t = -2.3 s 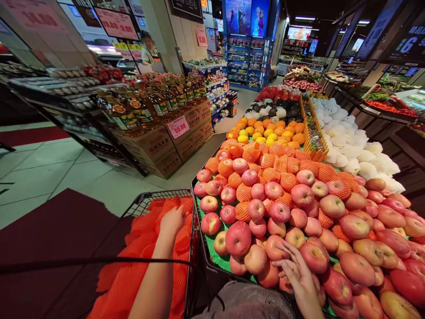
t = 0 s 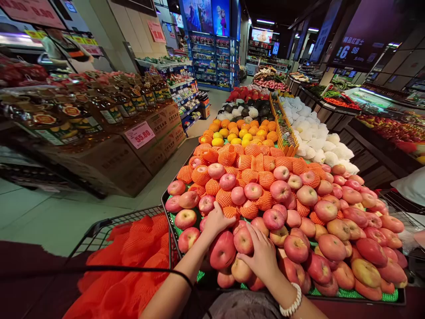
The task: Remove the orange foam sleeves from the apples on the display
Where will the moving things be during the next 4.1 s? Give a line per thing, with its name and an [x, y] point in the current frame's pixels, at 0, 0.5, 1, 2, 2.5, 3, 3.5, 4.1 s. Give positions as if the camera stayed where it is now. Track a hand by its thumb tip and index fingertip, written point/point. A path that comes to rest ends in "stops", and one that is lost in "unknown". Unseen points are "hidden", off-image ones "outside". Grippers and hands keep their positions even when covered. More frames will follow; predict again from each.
orange foam sleeve: [230, 213] [216, 215] [226, 223] [248, 241] [226, 219] [118, 261] hidden hidden
yellowish apple: [230, 213] [216, 215] [226, 223] [250, 242] [254, 240] [271, 241] [263, 243] [252, 246]
left hand: [234, 217]/[222, 206] [208, 199]/[218, 201] unknown
right hand: [243, 253]/[244, 223] [240, 252]/[251, 220] [242, 252]/[245, 223] [242, 259]/[255, 224] [246, 248]/[259, 225] [287, 234]/[270, 232] unknown

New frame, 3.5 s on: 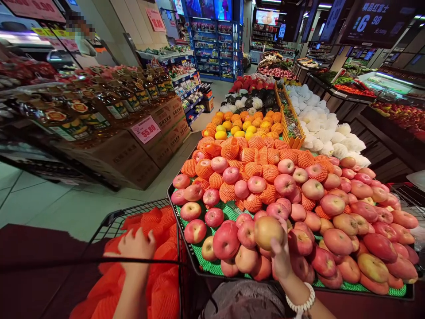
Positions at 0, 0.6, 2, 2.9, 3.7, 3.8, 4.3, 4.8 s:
yellowish apple: [264, 238] [253, 240] [231, 208] stops
orange foam sleeve: hidden [252, 169] [252, 169] [252, 169] [253, 169] [254, 169] [254, 169] [252, 186]
red apple: hidden [252, 169] [252, 169] [252, 169] [253, 169] [254, 169] [254, 169] [252, 187]
left hand: [154, 230]/[150, 233] [261, 267]/[254, 222] [231, 218]/[233, 200] [233, 195]/[224, 185] [260, 172]/[251, 162] [261, 173]/[250, 158] [260, 173]/[248, 157] [252, 190]/[248, 178]

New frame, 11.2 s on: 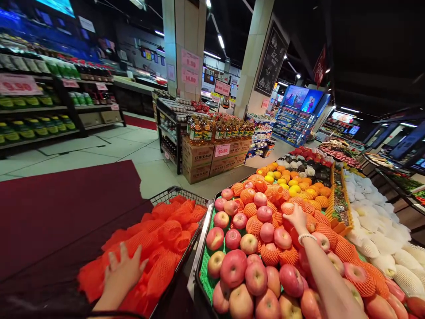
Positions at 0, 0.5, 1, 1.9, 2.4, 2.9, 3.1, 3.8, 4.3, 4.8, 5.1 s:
orange foam sleeve: [290, 214] [265, 303] [243, 318] [253, 282] [139, 237] hidden hidden hidden hidden hidden hidden
pinkish red apple: [288, 210] [269, 301] outside [267, 297] [270, 301] [274, 305] [271, 311] [273, 251] [277, 261] stops
left hand: [143, 255]/[141, 248] [241, 276]/[267, 302] unknown
right hand: [285, 214]/[293, 205] [272, 314]/[277, 270] outside/[256, 309] [259, 303]/[271, 268] unknown

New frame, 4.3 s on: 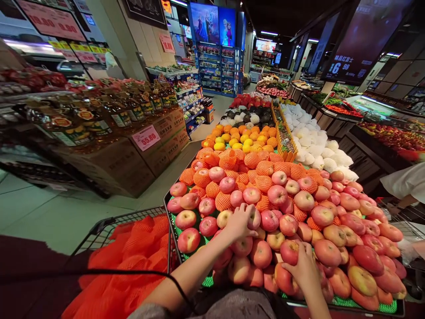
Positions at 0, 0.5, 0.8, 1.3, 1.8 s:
orange foam sleeve: hidden hidden [229, 161] [250, 181] [285, 241]
red apple: hidden hidden [229, 161] [250, 183] [285, 244]
left hand: [254, 235]/[253, 206] [245, 173]/[240, 171] [238, 164]/[230, 157] [255, 190]/[247, 172] [268, 251]/[280, 251]
right hand: [286, 260]/[294, 241] [290, 248]/[303, 234] [292, 247]/[302, 234] [282, 237]/[282, 220] [305, 244]/[284, 230]

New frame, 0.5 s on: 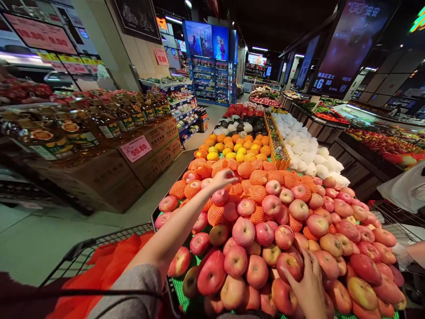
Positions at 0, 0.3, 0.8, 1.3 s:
orange foam sleeve: hidden [222, 172] [243, 193] [280, 258]
red apple: hidden [222, 172] [243, 195] [280, 261]
left hand: [238, 184]/[233, 182] [231, 175]/[222, 168] [248, 203]/[239, 184] [262, 271]/[275, 270]
right hand: [287, 263]/[299, 246] [289, 262]/[298, 247] [277, 253]/[277, 234] [301, 260]/[280, 244]

